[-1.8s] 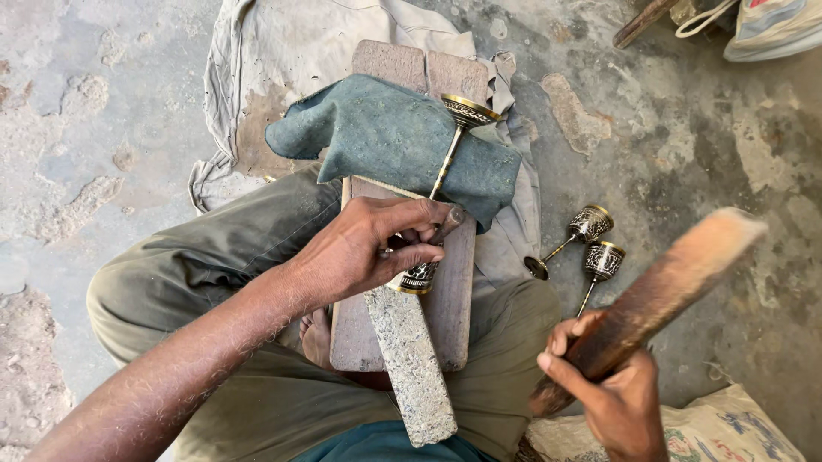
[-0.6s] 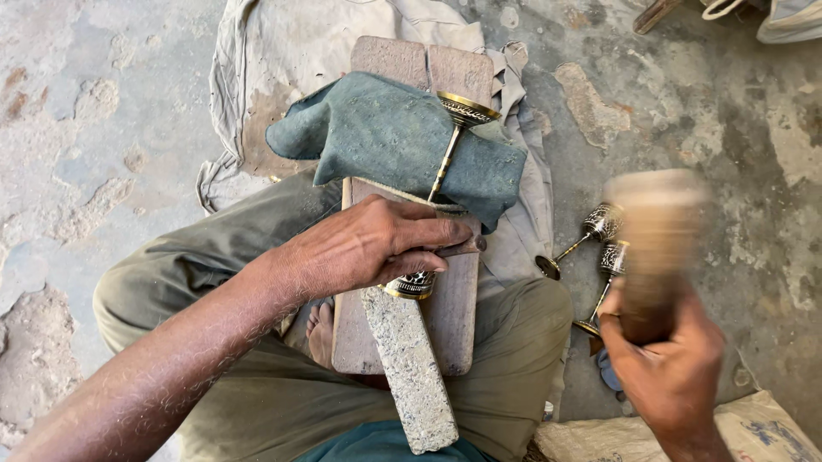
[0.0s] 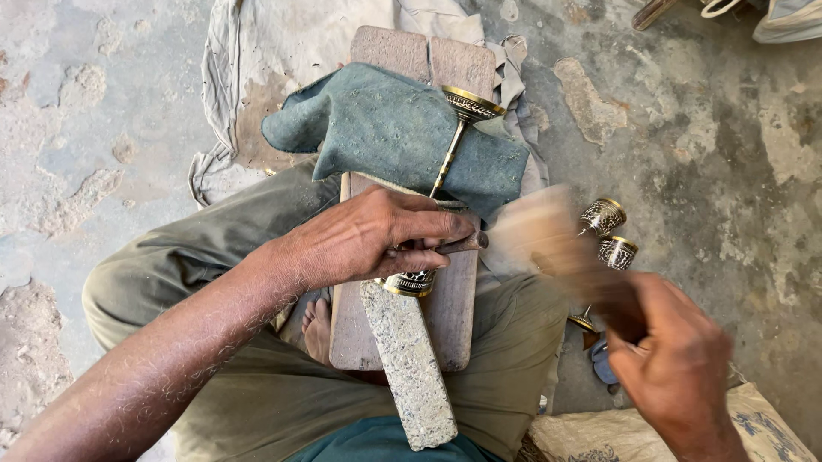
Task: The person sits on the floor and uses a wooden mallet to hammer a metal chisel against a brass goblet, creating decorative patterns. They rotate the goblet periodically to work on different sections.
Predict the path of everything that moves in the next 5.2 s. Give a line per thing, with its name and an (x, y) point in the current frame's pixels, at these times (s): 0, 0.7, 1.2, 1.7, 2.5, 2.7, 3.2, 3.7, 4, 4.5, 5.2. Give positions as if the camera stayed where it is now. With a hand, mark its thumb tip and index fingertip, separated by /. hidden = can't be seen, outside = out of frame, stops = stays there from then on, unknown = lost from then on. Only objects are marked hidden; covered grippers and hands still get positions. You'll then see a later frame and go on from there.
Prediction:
flat wooden mallet: (581, 269) (645, 273) (601, 260) (574, 266) (576, 258) (575, 260) (640, 239) (576, 259) (645, 240) (674, 328) (740, 166)
small metal chisel: (456, 244) (457, 253) (452, 231) (462, 238) (453, 232) (454, 231) (456, 234) (452, 238) (454, 240) (449, 227) (438, 221)
left hand: (444, 271)/(476, 228) (443, 270)/(475, 237) (442, 259)/(462, 220) (446, 263)/(473, 227) (440, 260)/(462, 218) (442, 260)/(468, 217) (441, 260)/(473, 218) (442, 262)/(475, 224) (445, 263)/(477, 227) (443, 260)/(448, 223) (433, 248)/(438, 211)
right hand: (599, 320)/(612, 280) (608, 308)/(620, 283) (613, 311)/(627, 273) (600, 311)/(612, 272) (602, 308)/(613, 265) (604, 304)/(615, 269) (601, 296)/(617, 264) (595, 296)/(602, 268) (606, 296)/(617, 268) (540, 306)/(569, 288) (628, 268)/(648, 234)

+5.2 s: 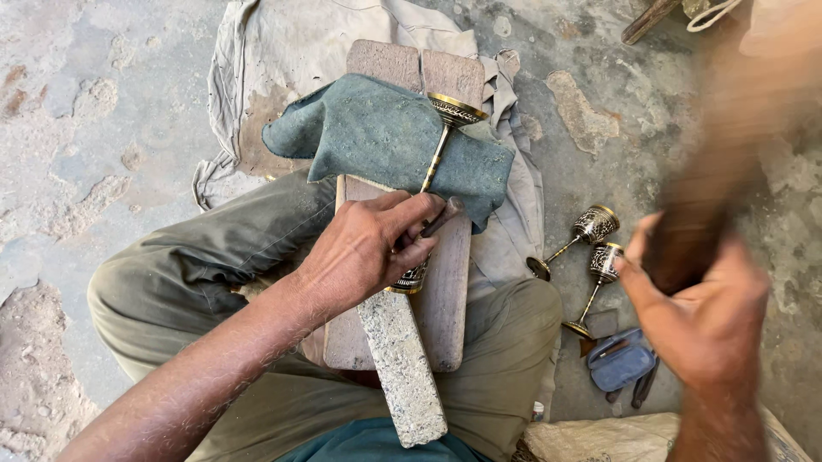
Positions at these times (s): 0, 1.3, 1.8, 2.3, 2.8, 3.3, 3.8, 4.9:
flat wooden mallet: (719, 160) (529, 309) (593, 310) (591, 303) (597, 288) (710, 248) (636, 248) (559, 257)
small metal chisel: (434, 221) (446, 265) (457, 262) (453, 273) (386, 246) (418, 255) (382, 246) (387, 249)
engraved brass goblet: (424, 191) (437, 210) (435, 205) (426, 211) (422, 205) (424, 202) (421, 204) (427, 189)
left hand: (429, 246)/(434, 211) (444, 286)/(451, 259) (445, 290)/(463, 256) (439, 294)/(456, 263) (401, 276)/(388, 243) (413, 288)/(419, 251) (390, 277)/(384, 236) (400, 273)/(383, 234)
right hand: (620, 264)/(636, 229) (500, 331)/(512, 325) (526, 348)/(543, 341) (531, 350)/(553, 331) (525, 337)/(543, 322) (602, 282)/(628, 268) (565, 312)/(583, 291) (601, 279)/(593, 235)

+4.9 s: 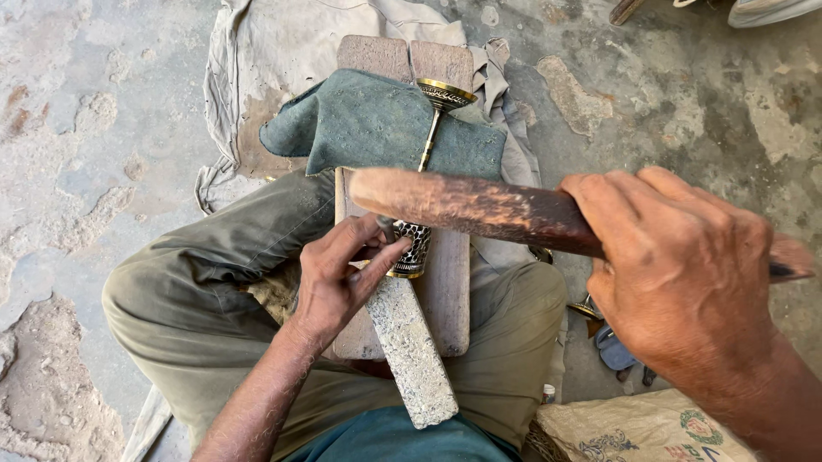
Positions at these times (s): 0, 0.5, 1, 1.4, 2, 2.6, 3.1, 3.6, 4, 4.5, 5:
flat wooden mallet: (552, 221) (532, 218) (538, 182) (548, 177) (548, 199) (642, 140) (490, 207) (632, 177) (614, 295) (612, 316) (662, 315)
small metal chisel: (388, 230) (392, 230) (397, 230) (400, 232) (403, 235) (369, 228) (385, 223) (404, 218) (437, 241) (447, 262) (437, 242)
engraved brass goblet: (423, 169) (428, 166) (422, 187) (422, 188) (421, 188) (419, 190) (418, 176) (411, 181) (415, 185) (424, 187) (418, 179)
left hand: (403, 253)/(383, 215) (406, 252)/(390, 218) (406, 255)/(400, 216) (407, 259)/(402, 219) (410, 259)/(405, 227) (392, 246)/(369, 230) (396, 250)/(375, 235) (406, 248)/(404, 215) (424, 262)/(452, 223) (425, 274)/(459, 251) (424, 263)/(453, 232)
right hand: (594, 238)/(583, 194) (583, 235)/(582, 202) (592, 237)/(592, 214) (596, 249)/(602, 213) (598, 266)/(605, 219) (597, 239)/(612, 206) (554, 205)/(534, 179) (592, 274)/(615, 222) (546, 348)/(566, 311) (570, 341)/(593, 324) (551, 358)/(572, 337)

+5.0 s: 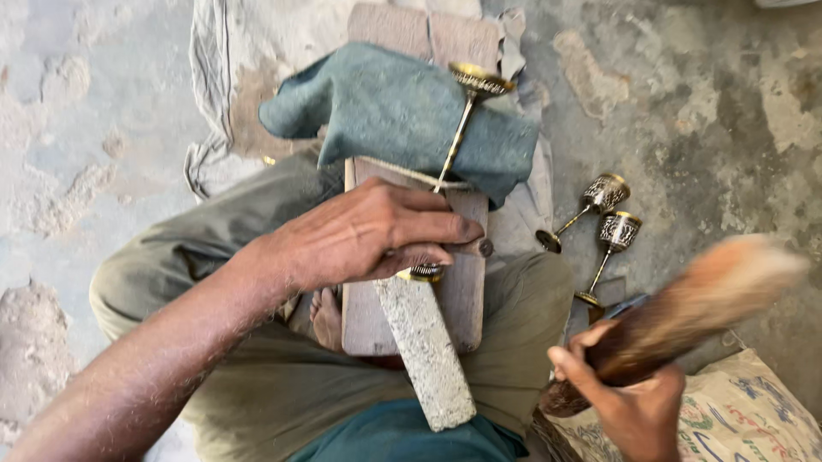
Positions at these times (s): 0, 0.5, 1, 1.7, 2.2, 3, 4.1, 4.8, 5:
flat wooden mallet: (674, 321) (620, 315) (601, 307) (571, 294) (576, 292) (610, 275) (594, 283) (566, 268) (567, 274)
small metal chisel: (462, 248) (459, 249) (460, 252) (452, 246) (452, 242) (440, 241) (462, 233) (449, 226) (458, 242)
engraved brass goblet: (443, 177) (434, 179) (432, 177) (427, 176) (430, 175) (420, 177) (464, 174) (453, 179) (451, 177)
left hand: (448, 271)/(481, 238) (443, 273)/(476, 240) (444, 272)/(483, 240) (442, 267)/(474, 233) (441, 263)/(476, 227) (431, 262)/(462, 223) (463, 263)/(458, 236) (454, 259)/(452, 217) (455, 264)/(462, 223)
right hand: (559, 358)/(582, 338) (554, 363)/(579, 328) (567, 343)/(598, 320) (577, 343)/(607, 312) (578, 343)/(609, 311) (591, 319)/(617, 296) (492, 298)/(508, 278) (590, 302)/(608, 256) (586, 306)/(598, 259)

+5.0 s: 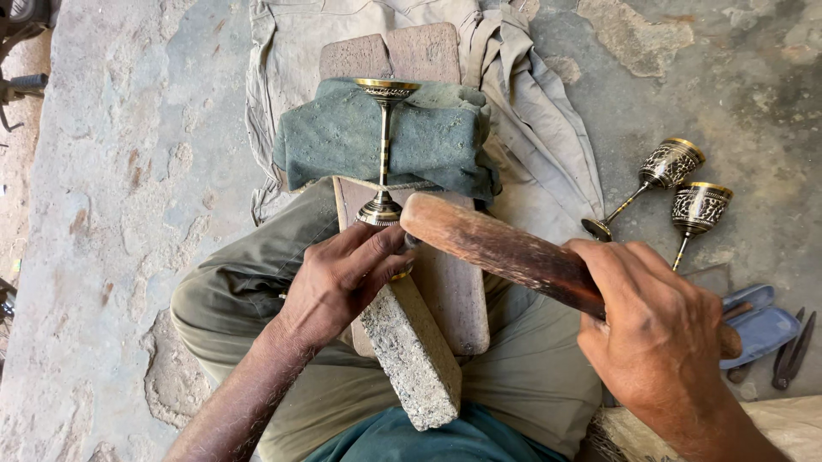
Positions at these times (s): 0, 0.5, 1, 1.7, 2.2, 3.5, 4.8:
flat wooden mallet: (546, 267) (536, 274) (535, 248) (544, 246) (520, 257) (546, 237) (598, 235)
left hand: (405, 266)/(404, 225) (400, 264)/(402, 232) (400, 268)/(407, 227) (402, 270)/(411, 235) (396, 265)/(406, 228) (399, 261)/(408, 225) (401, 271)/(419, 230)
right hand: (585, 305)/(578, 245) (571, 307)/(570, 244) (563, 297)/(569, 251) (561, 288)/(579, 248) (559, 302)/(565, 261) (567, 288)/(575, 247) (566, 289)/(582, 246)

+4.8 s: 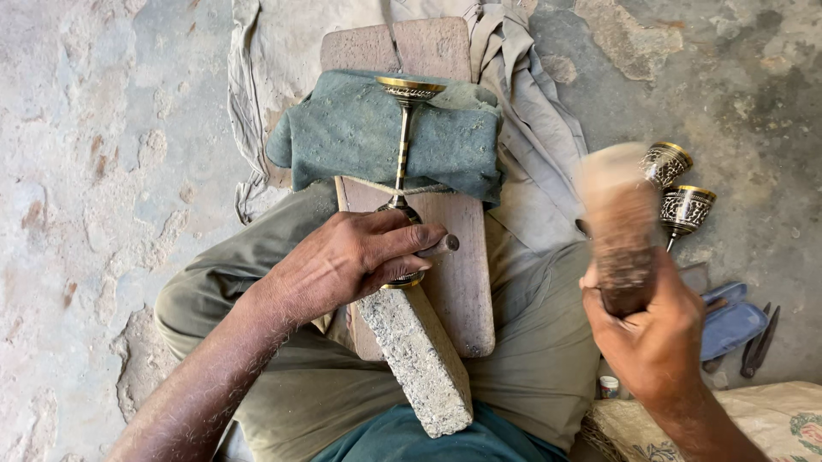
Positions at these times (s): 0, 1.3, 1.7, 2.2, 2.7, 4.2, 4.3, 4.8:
flat wooden mallet: (624, 237) (550, 259) (572, 248) (549, 266) (624, 255) (666, 213) (582, 214) (676, 341)
small metal chisel: (434, 246) (428, 235) (434, 238) (436, 245) (439, 253) (410, 225) (416, 229) (430, 229)
left hand: (425, 273)/(443, 231) (419, 265)/(430, 224) (422, 267)/(434, 225) (424, 270)/(445, 231) (425, 273)/(449, 237) (409, 254)/(404, 218) (410, 255)/(407, 224) (427, 254)/(431, 213)
right hand: (590, 291)/(609, 249) (586, 307)/(592, 255) (581, 304)/(600, 253) (577, 308)/(585, 264) (577, 283)/(604, 263) (554, 281)/(567, 273) (577, 278)/(587, 259) (517, 307)/(541, 296)

